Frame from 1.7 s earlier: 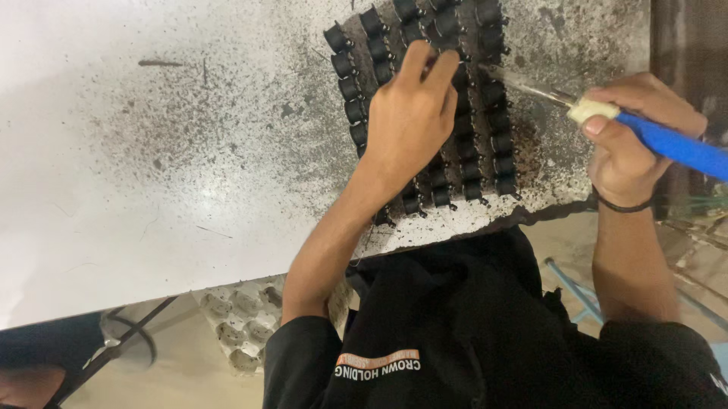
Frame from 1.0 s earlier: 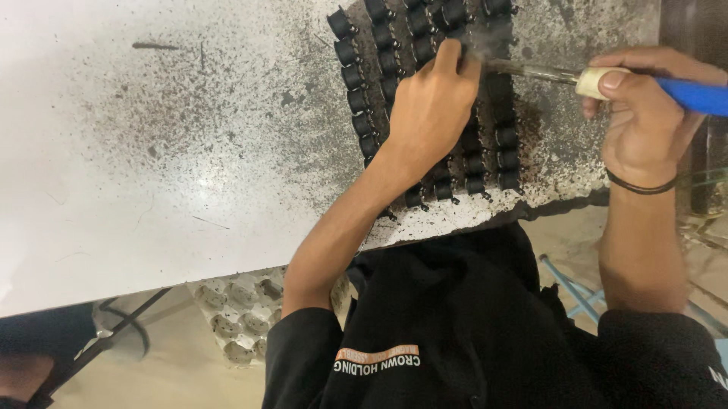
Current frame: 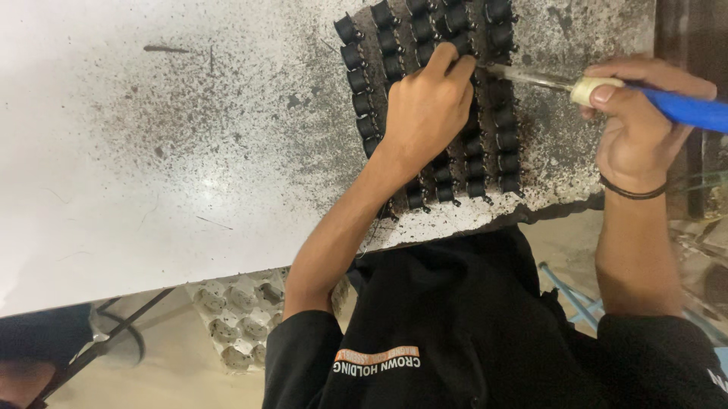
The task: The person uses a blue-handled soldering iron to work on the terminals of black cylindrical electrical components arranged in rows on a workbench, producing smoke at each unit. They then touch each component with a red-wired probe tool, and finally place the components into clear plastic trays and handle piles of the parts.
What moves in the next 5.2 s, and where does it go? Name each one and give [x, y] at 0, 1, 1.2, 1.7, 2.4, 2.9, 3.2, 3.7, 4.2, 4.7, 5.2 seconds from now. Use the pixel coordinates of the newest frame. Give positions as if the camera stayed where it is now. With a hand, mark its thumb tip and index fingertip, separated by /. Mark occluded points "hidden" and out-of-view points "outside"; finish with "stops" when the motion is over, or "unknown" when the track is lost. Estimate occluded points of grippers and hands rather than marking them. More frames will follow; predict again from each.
blue-handled soldering iron: [642, 101] [635, 163] [634, 147] [630, 153] [631, 163] [662, 175] [631, 185] [637, 167] [625, 191] [631, 191] [687, 196]
left hand: [463, 81]/[467, 65] [470, 114]/[478, 100] [468, 111]/[472, 99] [465, 109]/[474, 96] [463, 115]/[470, 100] [456, 117]/[482, 82] [471, 136]/[483, 116] [467, 145]/[477, 127] [471, 146]/[477, 135] [465, 144]/[473, 130] [469, 140]/[471, 133]
right hand: [612, 85]/[598, 84] [605, 143]/[598, 126] [607, 132]/[599, 122] [600, 136]/[591, 123] [597, 145]/[589, 130] [636, 158]/[618, 151] [605, 163]/[595, 154] [612, 150]/[594, 149] [600, 170]/[593, 158] [604, 170]/[594, 161] [644, 169]/[633, 160]

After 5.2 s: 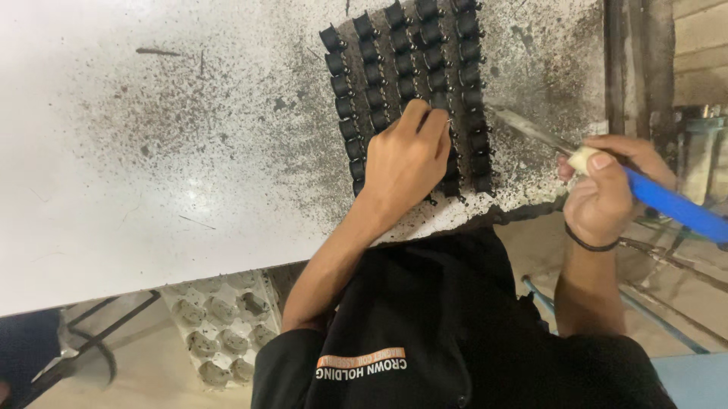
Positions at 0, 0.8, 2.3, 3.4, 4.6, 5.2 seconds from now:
blue-handled soldering iron: [626, 180] [595, 182] [604, 218] [578, 206] [588, 215] [586, 221]
left hand: [438, 132]/[439, 125] [442, 167]/[452, 147] [406, 170]/[420, 150] [447, 160]/[455, 142] [454, 178]/[462, 159] [448, 180]/[457, 163]
right hand: [589, 157]/[581, 151] [569, 165]/[567, 168] [587, 197]/[588, 189] [554, 182]/[554, 181] [571, 193]/[565, 197] [566, 201]/[560, 198]

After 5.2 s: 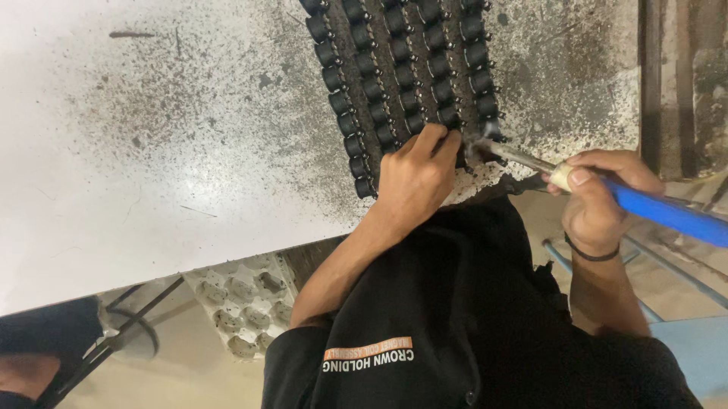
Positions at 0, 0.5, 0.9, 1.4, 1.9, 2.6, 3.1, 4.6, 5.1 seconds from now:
blue-handled soldering iron: [609, 191] [649, 211] [611, 222] [593, 233] [606, 230] [675, 208] [651, 204] [656, 211] [659, 181]
left hand: [447, 153]/[455, 134] [440, 166]/[443, 150] [453, 173]/[463, 157] [453, 178]/[463, 159] [443, 178]/[458, 160] [473, 176]/[500, 150] [504, 161]/[520, 140] [498, 160]/[512, 141] [499, 140]/[526, 105]
right hand: [585, 169]/[579, 166] [625, 187]/[616, 175] [585, 199]/[578, 193] [572, 206]/[571, 195] [575, 205]/[573, 194] [651, 188]/[642, 188] [626, 181]/[614, 180] [634, 189]/[633, 185] [634, 162]/[629, 153]

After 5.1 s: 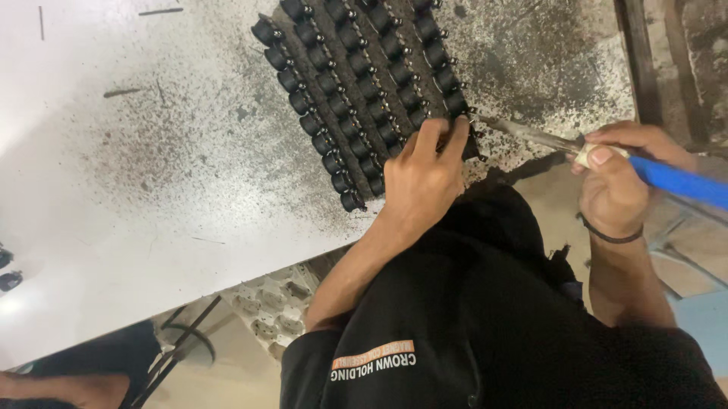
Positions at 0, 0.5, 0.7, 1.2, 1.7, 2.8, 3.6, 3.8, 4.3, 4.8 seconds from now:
blue-handled soldering iron: [634, 168] [629, 158] [623, 163] [629, 172] [648, 170] [633, 134] [633, 141] [636, 138] [634, 108] [628, 96]
left hand: [453, 149]/[469, 113] [459, 146]/[466, 123] [453, 143]/[463, 122] [450, 150]/[460, 126] [450, 152]/[463, 124] [456, 121]/[459, 100] [445, 119]/[452, 103] [448, 118]/[455, 100] [415, 90]/[437, 43] [437, 93]/[447, 72]
right hand: [604, 150]/[599, 141] [600, 135]/[587, 138] [596, 140]/[585, 139] [600, 147]/[593, 142] [620, 149]/[612, 141] [605, 115]/[587, 119] [606, 118]/[588, 121] [614, 117]/[597, 121] [610, 85]/[595, 88] [604, 76]/[587, 85]

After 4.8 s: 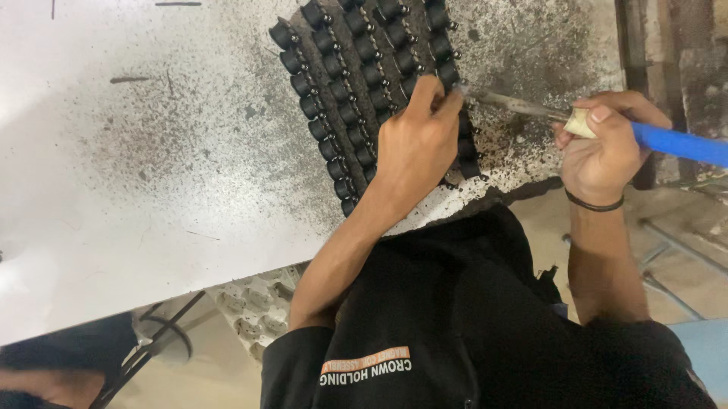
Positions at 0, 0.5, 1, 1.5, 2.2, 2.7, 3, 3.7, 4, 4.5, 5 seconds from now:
blue-handled soldering iron: [628, 133] [629, 137] [632, 138] [662, 141] [615, 123] [617, 119] [619, 118] [615, 123] [617, 122] [651, 111] [617, 94]
thin solder wire: hidden [462, 97] hidden hidden [442, 80] [446, 75] [448, 71] [446, 79] [448, 77] [445, 60] [441, 42]
left hand: [449, 112]/[460, 94] [450, 116]/[458, 96] [445, 118]/[452, 103] [438, 128]/[447, 103] [422, 102]/[432, 80] [430, 94]/[439, 79] [433, 86]/[441, 75] [435, 88]/[439, 81] [436, 86]/[438, 82] [438, 94]/[439, 89] [420, 62]/[436, 36]
right hand: [608, 111]/[590, 119] [605, 111]/[588, 119] [610, 115]/[593, 121] [629, 110]/[615, 112] [596, 95]/[584, 93] [597, 92]/[586, 88] [594, 91]/[579, 94] [595, 95]/[580, 96] [596, 96]/[585, 92] [614, 89]/[600, 87] [596, 63]/[582, 65]

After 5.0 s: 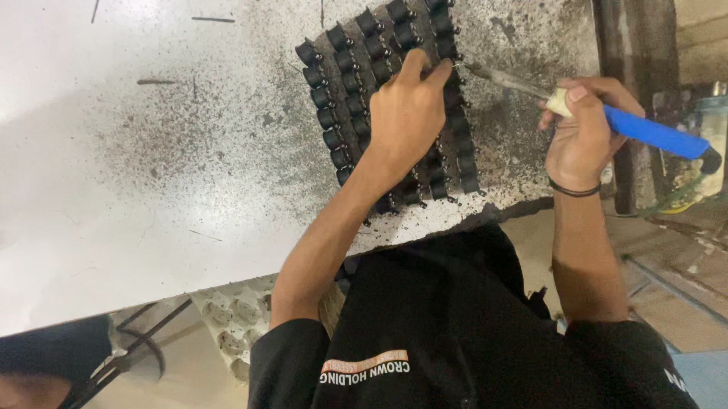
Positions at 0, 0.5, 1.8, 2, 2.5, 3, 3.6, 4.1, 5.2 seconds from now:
blue-handled soldering iron: [602, 117] [601, 109] [620, 86] [616, 79] [601, 81] [599, 81] [601, 83] [592, 89] [600, 40]
thin solder wire: [455, 64] [460, 67] [457, 23] [456, 13] [453, 41] [453, 40] [450, 41] [449, 42] [448, 11]
left hand: [436, 79]/[451, 59] [439, 83]/[446, 74] [432, 21]/outside [438, 22]/outside [435, 51]/[440, 45] [435, 48]/[438, 46] [437, 53]/[438, 51] [441, 44]/[442, 37] [435, 18]/[439, 15]
right hand: [584, 90]/[573, 92] [582, 85]/[571, 89] [601, 57]/[596, 59] [588, 55]/[584, 55] [576, 57]/[571, 55] [578, 53]/[572, 54] [583, 55]/[570, 57] [574, 63]/[557, 70] [577, 15]/[571, 15]

